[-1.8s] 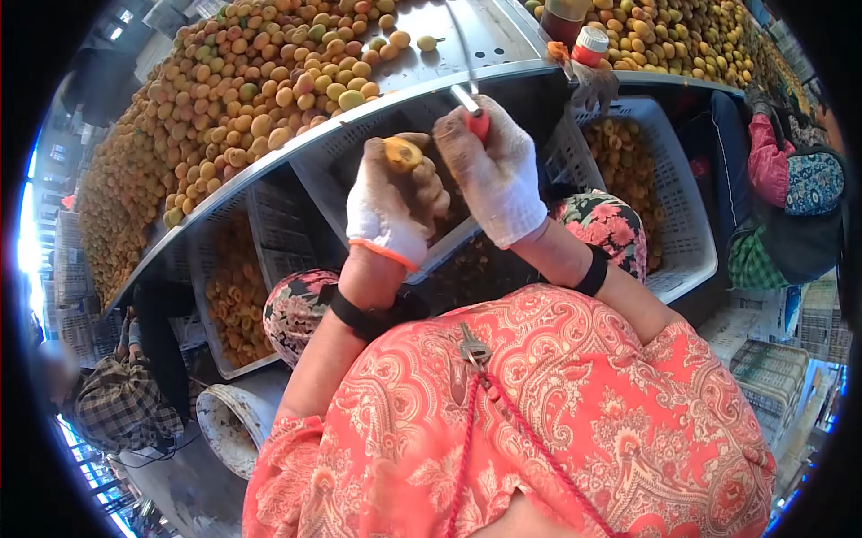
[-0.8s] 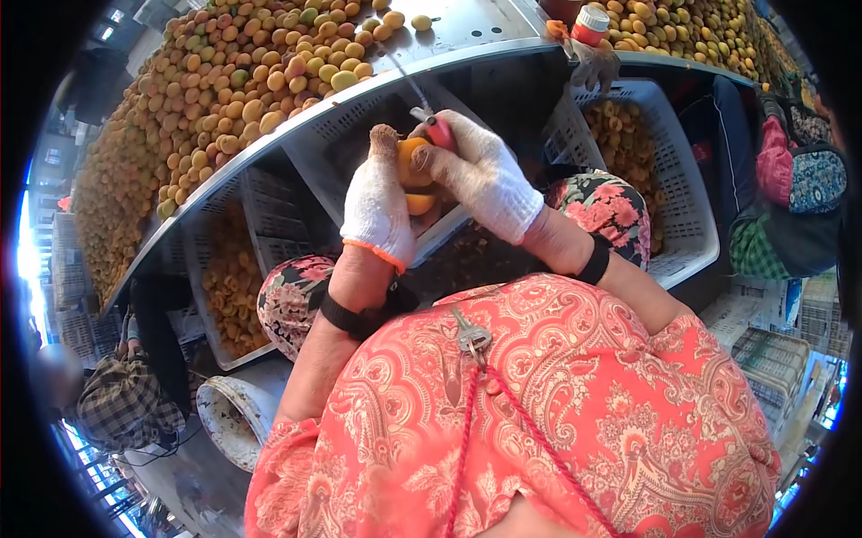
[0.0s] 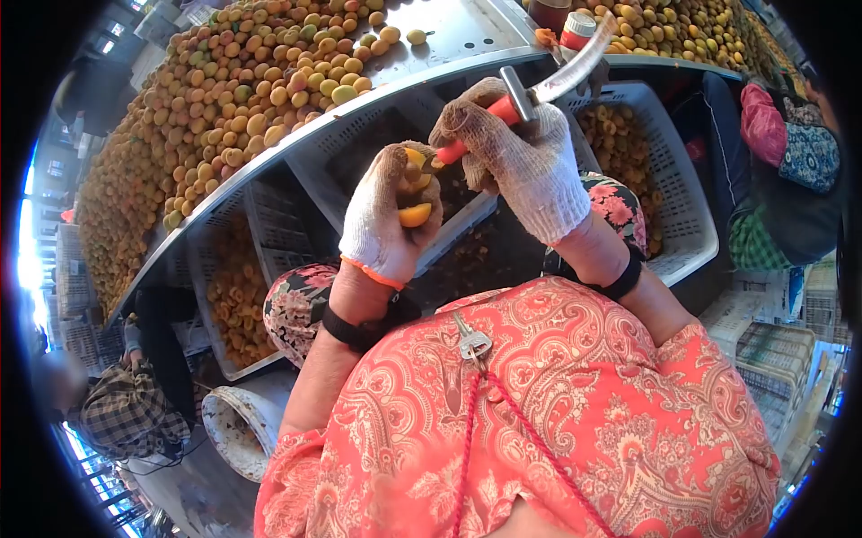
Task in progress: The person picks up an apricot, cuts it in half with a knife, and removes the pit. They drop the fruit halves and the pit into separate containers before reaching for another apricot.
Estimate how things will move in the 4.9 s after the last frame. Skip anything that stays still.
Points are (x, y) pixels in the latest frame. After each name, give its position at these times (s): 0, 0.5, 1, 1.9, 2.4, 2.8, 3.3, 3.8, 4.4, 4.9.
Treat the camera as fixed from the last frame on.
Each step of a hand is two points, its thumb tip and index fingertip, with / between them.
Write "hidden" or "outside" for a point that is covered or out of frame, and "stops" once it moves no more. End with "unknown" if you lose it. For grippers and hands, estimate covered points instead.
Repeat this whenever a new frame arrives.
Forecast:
red-handled curved knife: (523, 98) (548, 105) (532, 117) (520, 118) (439, 188) (462, 177) (461, 143) (460, 126) (423, 148) (422, 151)
orange apricot: (415, 183) (424, 183) (421, 184) (399, 192) (411, 207) (402, 206) (169, 233) hidden hidden hidden
yellow-green apricot: (343, 94) (343, 94) (343, 94) (343, 94) (343, 94) (343, 94) (343, 94) (347, 82) (387, 118) (368, 122)
left hand: (386, 144)/(414, 157) (396, 144)/(418, 145) (394, 149)/(433, 140) (392, 153)/(414, 169) (377, 158)/(407, 173) (391, 188)/(423, 226) (182, 223)/(175, 221) (350, 93)/(352, 84) (381, 138)/(381, 99) (377, 132)/(370, 101)
right hand: (451, 108)/(449, 119) (466, 102)/(456, 128) (479, 104)/(473, 130) (473, 112)/(464, 128) (415, 201)/(411, 184) (401, 191)/(394, 174) (443, 179)/(450, 175) (460, 150)/(460, 156) (424, 176)/(438, 170) (421, 180)/(434, 175)

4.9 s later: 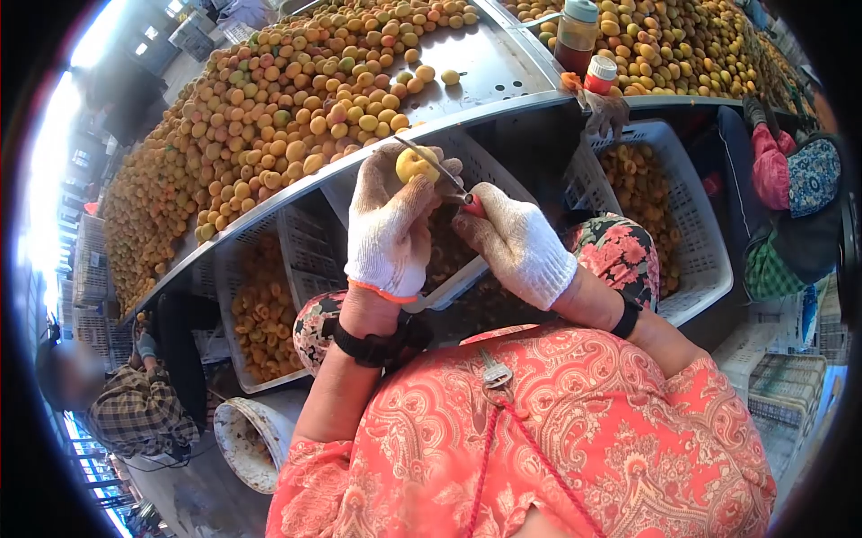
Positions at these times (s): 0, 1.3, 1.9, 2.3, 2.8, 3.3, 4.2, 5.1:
red-handled curved knife: (462, 195) (467, 192) (471, 187) (459, 191) (487, 138) (460, 158) (490, 142) (466, 155)
yellow-green apricot: (416, 167) (439, 153) (452, 162) (444, 165) (473, 187) (468, 191) (458, 199) (404, 227)
left hand: (425, 177)/(417, 146) (435, 157)/(446, 149) (447, 164)/(457, 157) (421, 154)/(448, 163) (482, 196)/(477, 165) (445, 176)/(472, 185) (450, 194)/(461, 190) (390, 213)/(416, 214)
right hand: (460, 222)/(471, 217) (462, 209)/(479, 200) (469, 210)/(478, 194) (463, 213)/(469, 199) (479, 164)/(481, 168) (456, 173)/(468, 178) (474, 164)/(467, 164) (457, 183)/(459, 169)

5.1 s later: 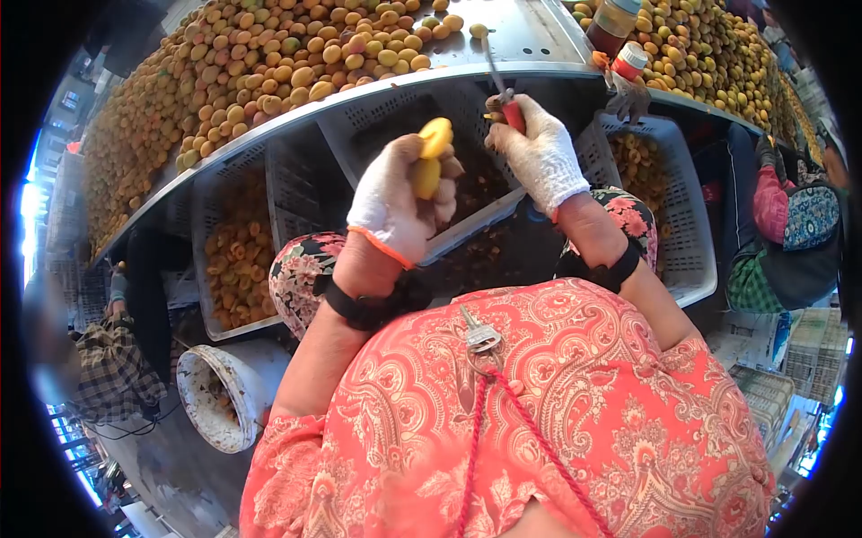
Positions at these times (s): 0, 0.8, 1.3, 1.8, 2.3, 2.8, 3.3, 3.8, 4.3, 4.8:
red-handled curved knife: (505, 97) (512, 118) (518, 119) (500, 129) (485, 157) (489, 166) (501, 159) (491, 169) (473, 163) (476, 158)
yellow-green apricot: (431, 155) (194, 241) hidden hidden hidden hidden hidden hidden hidden hidden
orange apricot: hidden hidden hidden (416, 104) (443, 115) (445, 122) (448, 108) (444, 120) (446, 115) (457, 117)
left hand: (418, 137)/(444, 145) (189, 225)/(191, 224) (334, 81)/(330, 75) (406, 115)/(414, 81) (456, 140)/(447, 91) (461, 145)/(444, 96) (465, 130)/(443, 87) (462, 143)/(438, 95) (463, 122)/(413, 63) (454, 118)/(468, 114)
right hand: (491, 122)/(493, 110) (499, 143)/(497, 145) (511, 131)/(510, 143) (499, 148)/(497, 159) (484, 177)/(492, 186) (483, 183)/(484, 199) (497, 176)/(488, 195) (487, 185)/(483, 209) (467, 180)/(467, 208) (473, 175)/(473, 182)

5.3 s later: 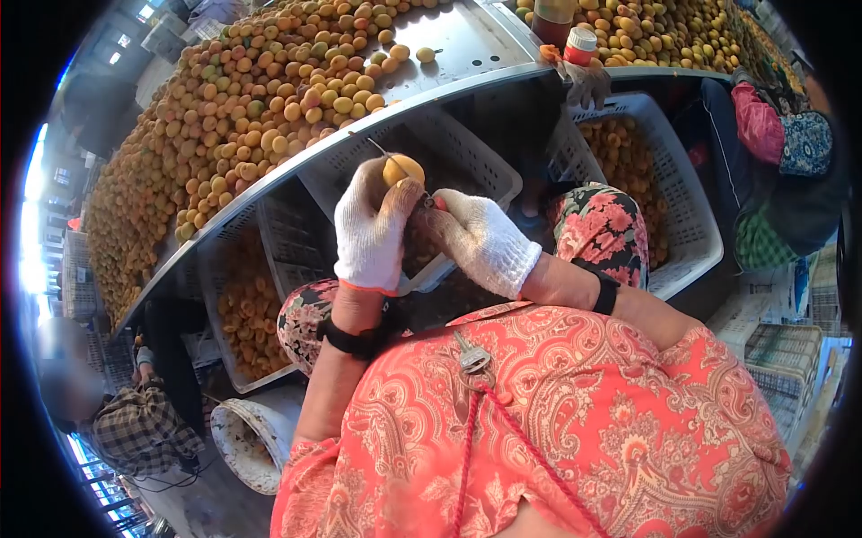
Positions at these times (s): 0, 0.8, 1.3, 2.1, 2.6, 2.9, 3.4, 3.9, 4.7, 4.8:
red-handled curved knife: (426, 198) (427, 135) (413, 132) (467, 110) (523, 141) (531, 160) (523, 143) (512, 148) (481, 204) (495, 196)
orange apricot: (403, 172) (426, 178) (414, 188) (397, 204) (407, 207) (411, 203) (418, 202) (386, 198) (293, 246) (266, 259)
left hand: (407, 182)/(402, 161) (431, 181)/(437, 158) (405, 164)/(427, 168) (375, 178)/(418, 176) (389, 184)/(414, 177) (396, 183)/(414, 174) (395, 180)/(430, 175) (370, 179)/(394, 172) (289, 240)/(291, 220) (254, 256)/(257, 246)
right hand: (419, 214)/(423, 225) (429, 153)/(440, 160) (399, 157)/(427, 166) (436, 139)/(437, 155) (434, 151)/(436, 158) (432, 151)/(431, 180) (471, 121)/(463, 153) (444, 140)/(444, 151) (412, 221)/(420, 199) (432, 210)/(439, 189)

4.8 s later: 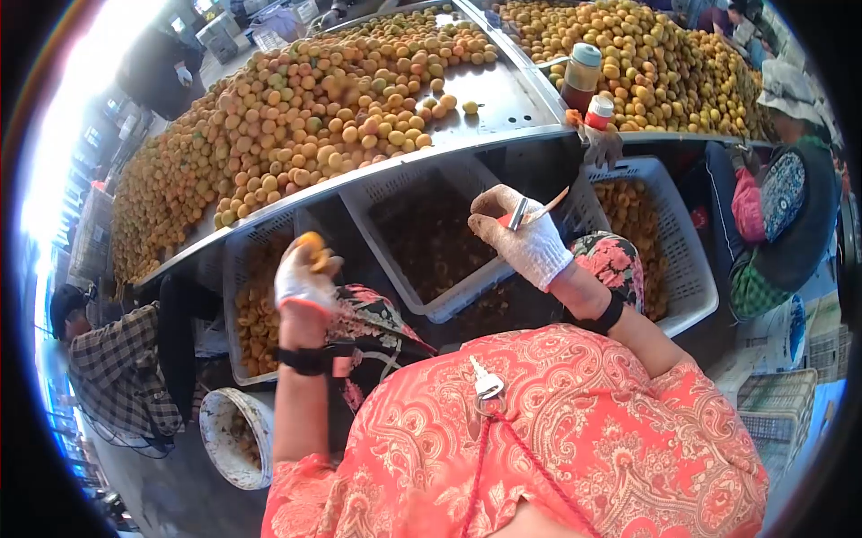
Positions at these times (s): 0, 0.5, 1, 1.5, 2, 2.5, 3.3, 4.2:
red-handled curved knife: (521, 218) (521, 212) (518, 209) (538, 170) (497, 208) (485, 211) (479, 203) (472, 207)
yellow-orange apricot: hidden hidden hidden (478, 130) (468, 172) (467, 170) (454, 161) (457, 184)
left hand: (303, 243)/(306, 236) (352, 92)/(350, 83) (446, 108)/(457, 98) (480, 144)/(481, 122) (477, 188)/(469, 155) (477, 181)/(467, 155) (440, 160)/(450, 152) (434, 171)/(457, 182)
right hand: (472, 222)/(478, 208) (489, 215)/(490, 226) (508, 213)/(516, 226) (537, 184)/(538, 192) (496, 219)/(503, 227) (488, 224)/(488, 233) (477, 217)/(484, 218) (472, 221)/(480, 222)

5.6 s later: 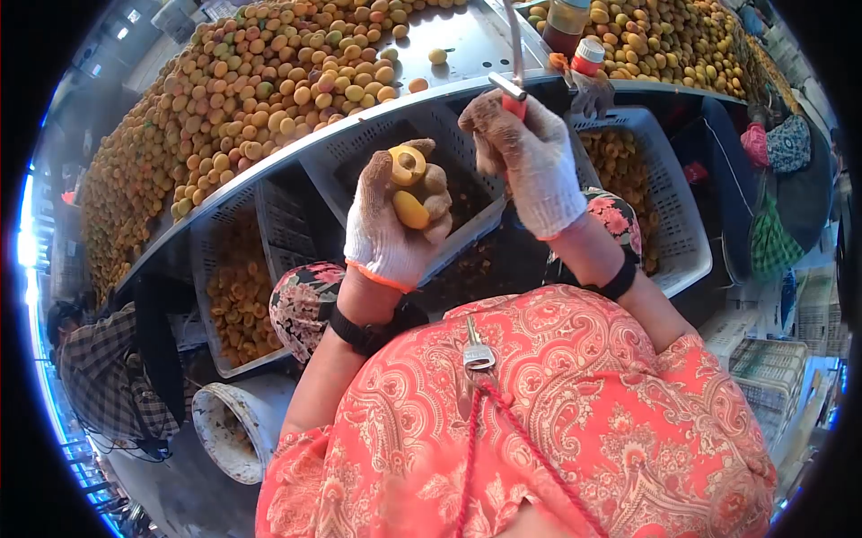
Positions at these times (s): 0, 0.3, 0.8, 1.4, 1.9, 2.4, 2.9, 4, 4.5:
red-handled curved knife: (515, 89) (579, 95) (574, 130) (534, 135) (463, 202) (472, 178) (483, 170) (470, 150) (465, 161)
yellow-orange apricot: (408, 182) (418, 187) (428, 191) (417, 178) (423, 225) (210, 236) hidden hidden hidden
small orange apricot: (418, 85) (418, 85) (418, 85) (418, 85) (418, 85) (418, 85) (418, 85) (424, 108) (411, 111)
left hand: (382, 148)/(428, 147) (392, 150)/(442, 147) (414, 149)/(440, 158) (400, 150)/(441, 152) (400, 163)/(419, 164) (217, 226)/(214, 221) (384, 94)/(388, 72) (440, 115)/(430, 85) (422, 117)/(422, 83)
right hand: (479, 113)/(469, 115) (510, 97)/(493, 103) (484, 112)/(473, 145) (491, 99)/(473, 121) (426, 199)/(415, 177) (435, 180)/(437, 171) (454, 176)/(466, 191) (463, 167)/(476, 171) (455, 177)/(473, 182)

